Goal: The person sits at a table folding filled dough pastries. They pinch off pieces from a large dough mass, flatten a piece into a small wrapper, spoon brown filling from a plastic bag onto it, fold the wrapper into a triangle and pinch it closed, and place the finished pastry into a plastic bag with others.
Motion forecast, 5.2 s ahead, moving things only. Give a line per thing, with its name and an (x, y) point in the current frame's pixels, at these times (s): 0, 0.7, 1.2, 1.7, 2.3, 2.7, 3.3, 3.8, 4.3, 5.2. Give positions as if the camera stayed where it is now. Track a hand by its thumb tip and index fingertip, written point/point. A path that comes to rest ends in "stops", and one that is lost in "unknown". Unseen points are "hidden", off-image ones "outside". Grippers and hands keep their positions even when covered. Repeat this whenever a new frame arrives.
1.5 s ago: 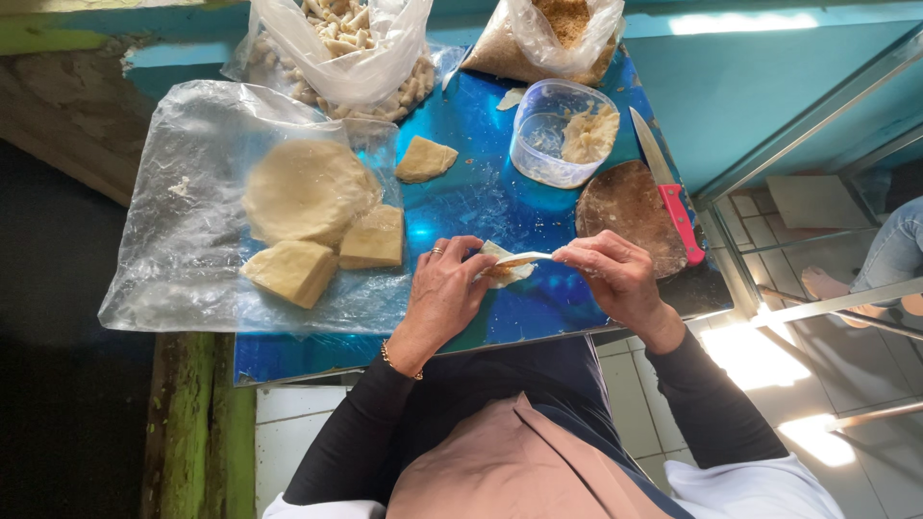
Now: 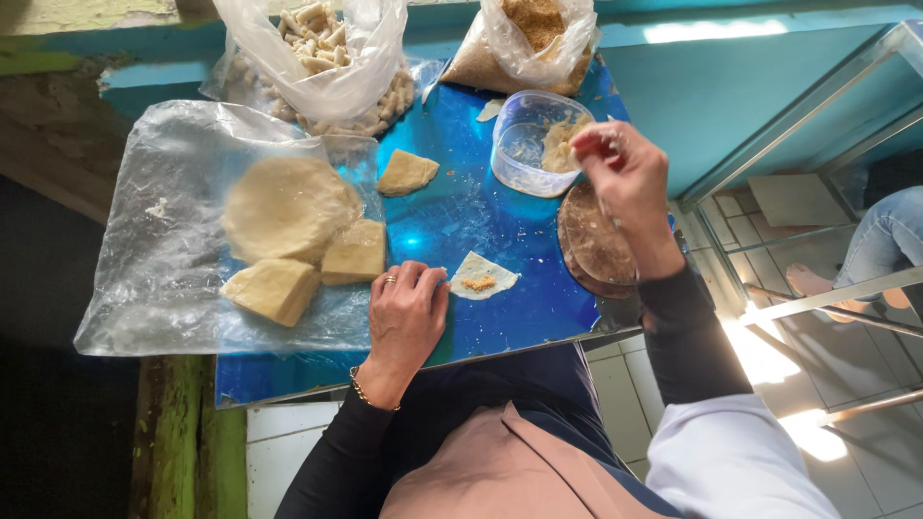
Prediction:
small dough wrapper with brown filling: (480, 278) (481, 276) (479, 276) (479, 275) (482, 274) (480, 273) (481, 275) (479, 272) (479, 266) (478, 258)
left hand: (446, 285)/(443, 276) (457, 284)/(447, 278) (459, 281)/(453, 279) (471, 288)/(470, 276) (470, 287)/(469, 277) (471, 284)/(470, 277) (471, 285)/(469, 278) (470, 291)/(474, 285) (475, 290)/(473, 283) (472, 269)/(469, 270)
right hand: (579, 149)/(577, 138) (512, 278)/(517, 273) (498, 278)/(505, 264) (491, 283)/(496, 276) (497, 278)/(499, 270) (495, 274)/(492, 267) (492, 290)/(495, 270) (494, 285)/(487, 276) (489, 285)/(487, 276) (483, 267)/(486, 260)

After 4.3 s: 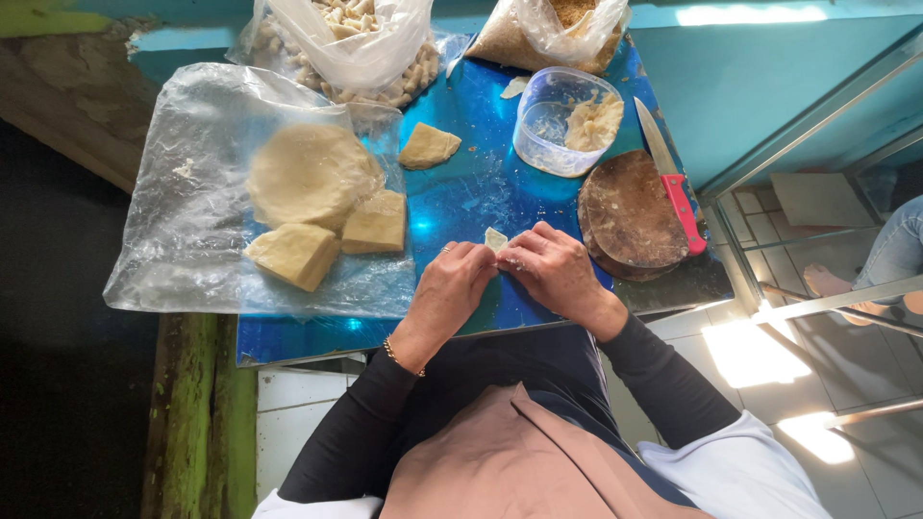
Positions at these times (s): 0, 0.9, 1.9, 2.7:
small dough wrapper with brown filling: (496, 247) (495, 239) (497, 235) (498, 221)
left hand: (491, 271)/(489, 263) (489, 250)/(486, 250) (489, 236)/(484, 237) (487, 224)/(485, 222)
right hand: (506, 266)/(504, 257) (500, 249)/(503, 242) (502, 257)/(506, 238) (513, 223)/(499, 212)

